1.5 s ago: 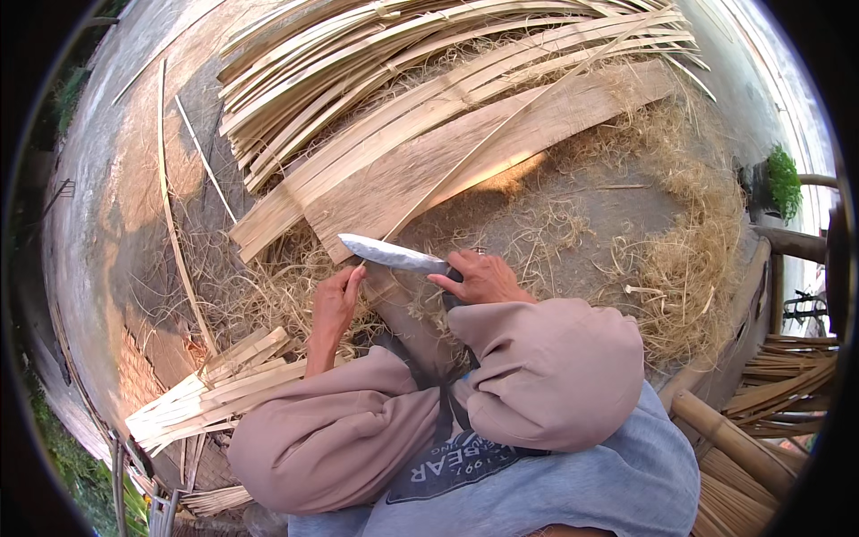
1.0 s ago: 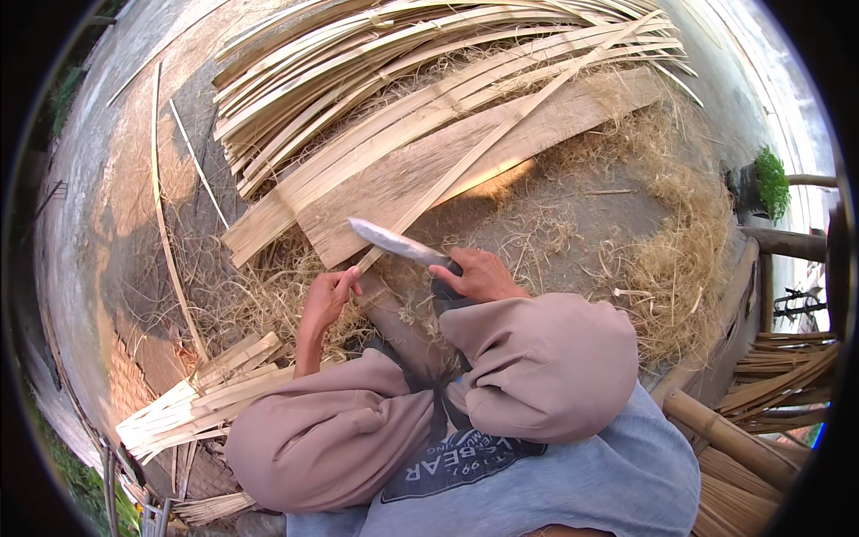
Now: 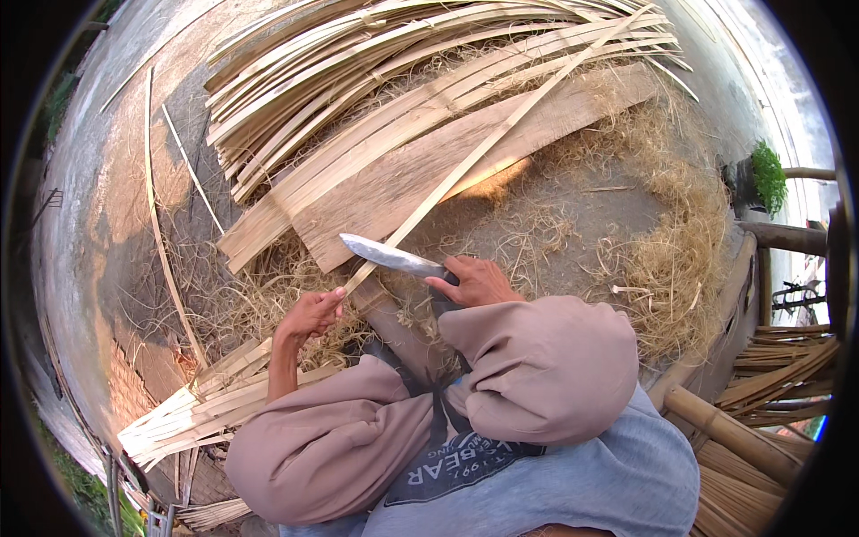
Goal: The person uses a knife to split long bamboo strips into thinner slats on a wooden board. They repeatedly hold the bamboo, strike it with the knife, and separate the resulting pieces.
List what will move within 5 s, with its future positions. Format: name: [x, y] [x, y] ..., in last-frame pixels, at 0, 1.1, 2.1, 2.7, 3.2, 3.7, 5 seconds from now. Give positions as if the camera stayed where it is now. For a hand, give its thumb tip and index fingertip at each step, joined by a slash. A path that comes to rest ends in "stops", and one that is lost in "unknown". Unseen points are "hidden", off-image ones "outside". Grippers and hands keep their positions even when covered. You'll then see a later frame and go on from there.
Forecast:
large knife with black handle: [405, 262] [488, 168] [410, 271] [473, 193] [439, 226] [413, 254] [434, 218]
long thin bamboo strip: [483, 148] [470, 162] [468, 164] [478, 144] [478, 148] hidden [474, 140]
left hand: [342, 288]/[337, 316] [318, 311]/[319, 304] [325, 224]/[317, 199] [543, 170]/[498, 121] [535, 179]/[501, 124] unknown
right hand: [430, 281]/[457, 272] [504, 195]/[523, 209] [444, 290]/[456, 281] [472, 234]/[473, 242] [457, 265]/[459, 249] [440, 265]/[443, 260] [437, 273]/[438, 259]

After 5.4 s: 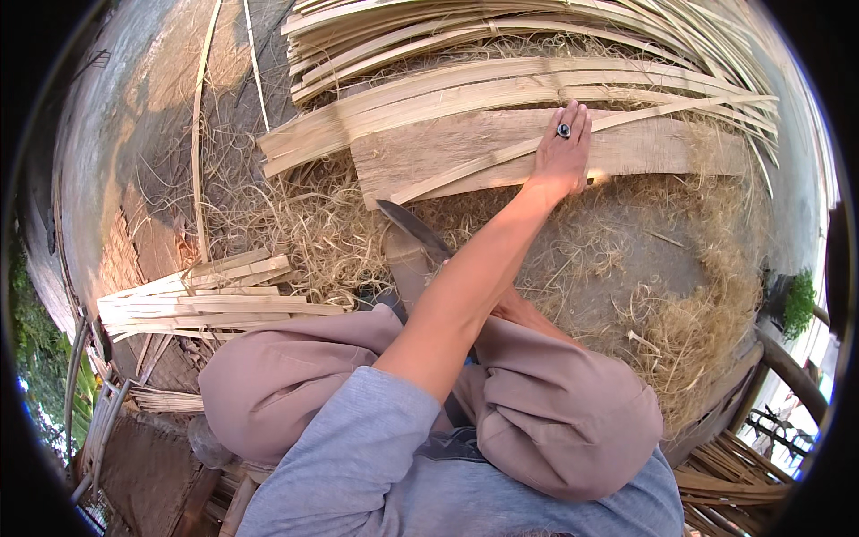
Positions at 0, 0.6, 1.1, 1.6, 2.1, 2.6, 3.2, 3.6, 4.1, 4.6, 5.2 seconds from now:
large knife with black handle: [431, 243] [500, 199] [512, 197] [478, 211] [507, 189] [528, 188] [493, 208] [463, 233] [517, 191] [474, 219] [417, 266]
long thin bamboo strip: [564, 136] [580, 145] [580, 137] [574, 136] [572, 137] [565, 140] [557, 146] [556, 146] [558, 141] [555, 138] [549, 139]
left hand: [575, 175]/[582, 116] [593, 139]/[585, 125] [588, 140]/[580, 133] [590, 142]/[584, 137] [600, 144]/[585, 109] [584, 165]/[596, 110] [587, 151]/[598, 113] [587, 158]/[598, 113] [596, 181]/[608, 114] stops
right hand: [450, 272]/[457, 256] [505, 250]/[499, 260] [515, 247]/[507, 253] [496, 249]/[499, 249] [496, 244]/[497, 242] [513, 245]/[516, 234] [493, 265]/[500, 241] [485, 257]/[492, 255] [502, 242]/[506, 241] [492, 251]/[502, 229] [445, 277]/[450, 255]

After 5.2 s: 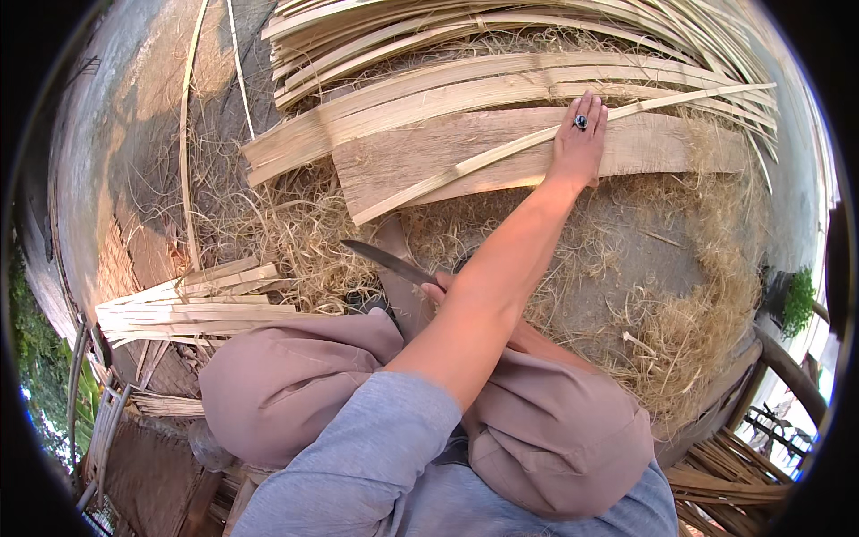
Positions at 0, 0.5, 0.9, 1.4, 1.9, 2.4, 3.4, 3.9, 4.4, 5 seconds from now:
large knife with black handle: [407, 270] [429, 223] [583, 199] [542, 188] [456, 235] [479, 210] [609, 170] [571, 166] [513, 165] [539, 170]
long thin bamboo strip: [544, 136] [543, 131] [562, 128] [578, 148] [580, 144] [587, 139] [575, 139] [571, 142] [577, 134] [571, 145]
left hand: [591, 178]/[603, 104] [619, 166]/[603, 105] [361, 192]/[326, 196] [399, 226]/[402, 252] [403, 212]/[393, 238] [395, 208]/[385, 234] [334, 232]/[327, 253] [335, 241]/[327, 262] [380, 220]/[373, 238] [395, 225]/[380, 233]
right hand: [436, 281]/[441, 257] [446, 268]/[448, 250] [561, 226]/[581, 203] [532, 213]/[540, 230] [485, 263]/[507, 271] [484, 250]/[506, 260] [603, 197]/[603, 222] [569, 203]/[580, 228] [522, 203]/[540, 222] [547, 209]/[562, 230]

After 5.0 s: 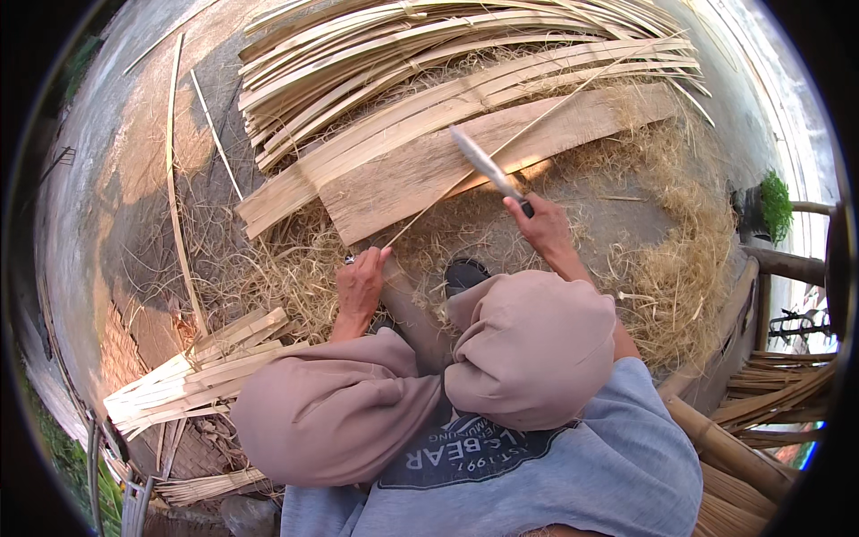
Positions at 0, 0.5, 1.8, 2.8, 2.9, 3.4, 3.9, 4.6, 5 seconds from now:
large knife with black handle: [491, 172] [507, 160] [576, 158] [432, 223] [430, 238] [566, 152] [527, 146] [424, 243] [545, 145]
long thin bamboo strip: [510, 141] [509, 136] [510, 141] [496, 142] [497, 146] [493, 156] [484, 157] [483, 170] [495, 165]
left hand: [382, 251]/[371, 262] [379, 249]/[366, 263] [357, 276]/[351, 295] [378, 252]/[370, 275] [382, 251]/[371, 274] [350, 280]/[341, 303] [338, 289]/[333, 308] [337, 297]/[329, 320] [348, 287]/[341, 310]
right hand: [507, 201]/[527, 217] [522, 184]/[536, 204] [570, 171]/[574, 196] [491, 202]/[507, 221] [489, 209]/[507, 225] [547, 167]/[558, 192] [529, 167]/[541, 191] [460, 243]/[482, 248] [541, 164]/[552, 188]

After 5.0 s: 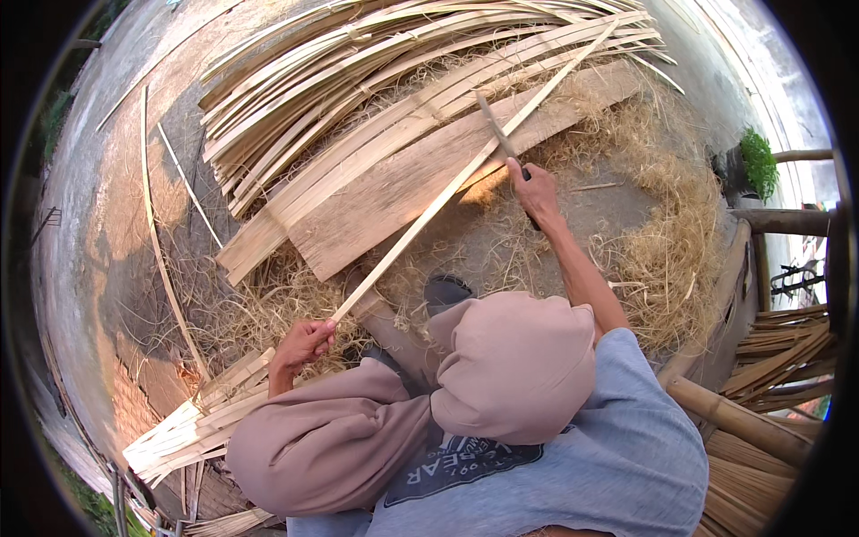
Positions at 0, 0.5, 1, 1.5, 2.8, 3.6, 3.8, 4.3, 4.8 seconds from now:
large knife with black handle: [507, 149] [493, 163] [562, 137] [462, 200] [424, 251] [548, 146] [479, 166] [481, 164] [462, 180]
long thin bamboo strip: [459, 179] [441, 187] [442, 188] [435, 196] [439, 204] [431, 207] [423, 209] [427, 204] [407, 202]
left hand: [333, 320]/[330, 341] [328, 327]/[323, 339] [339, 315]/[334, 308] [347, 306]/[344, 291] [365, 304]/[358, 291] [360, 290]/[349, 303] [352, 299]/[343, 316] [361, 295]/[359, 311] [346, 285]/[335, 311]
right hand: [505, 170]/[521, 191] [499, 188]/[515, 211] [561, 147]/[567, 177] [489, 217]/[508, 227] [457, 252]/[480, 255] [530, 166]/[546, 190] [487, 191]/[508, 209] [482, 185]/[499, 208] [469, 205]/[489, 219]

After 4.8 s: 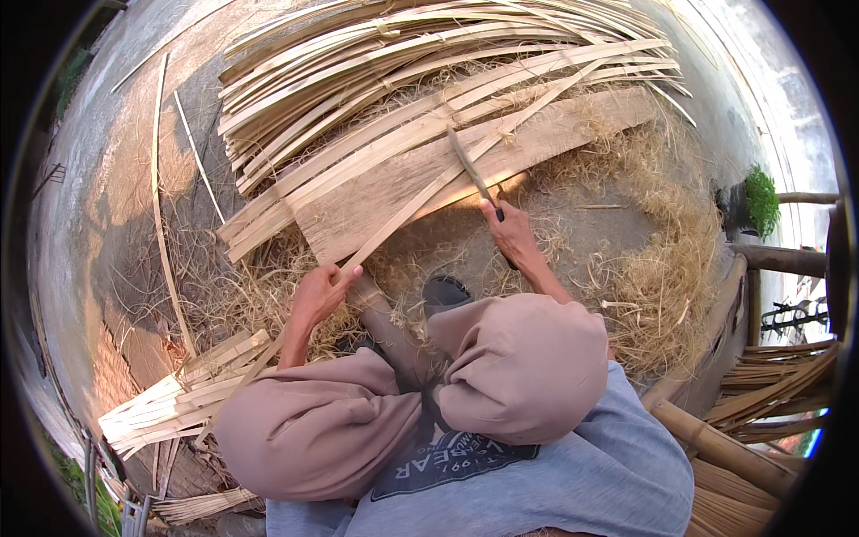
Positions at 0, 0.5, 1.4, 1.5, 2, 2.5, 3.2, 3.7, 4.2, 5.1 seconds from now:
large knife with black handle: [479, 184] [448, 218] [440, 222] [416, 261] [415, 263] [474, 188] [455, 221] [565, 159] [527, 157] [519, 172]
long thin bamboo strip: [423, 197] [414, 218] [419, 222] [415, 224] [414, 225] [416, 224] [417, 226] [409, 227] [409, 226] [349, 262]
left hand: [350, 272]/[334, 296] [317, 312]/[310, 333] [357, 284]/[345, 297] [355, 287]/[343, 299] [355, 287]/[343, 296] [350, 291]/[340, 298] [349, 293]/[348, 276] [311, 312]/[310, 298] [335, 300]/[324, 310] [326, 300]/[307, 281]
right hand: [483, 209]/[500, 226] [495, 212]/[514, 223] [467, 235]/[490, 245] [452, 260]/[477, 263] [453, 253]/[479, 257] [500, 211]/[524, 227] [487, 233]/[508, 241] [562, 172]/[569, 201] [529, 184]/[544, 204] [522, 190]/[538, 212]

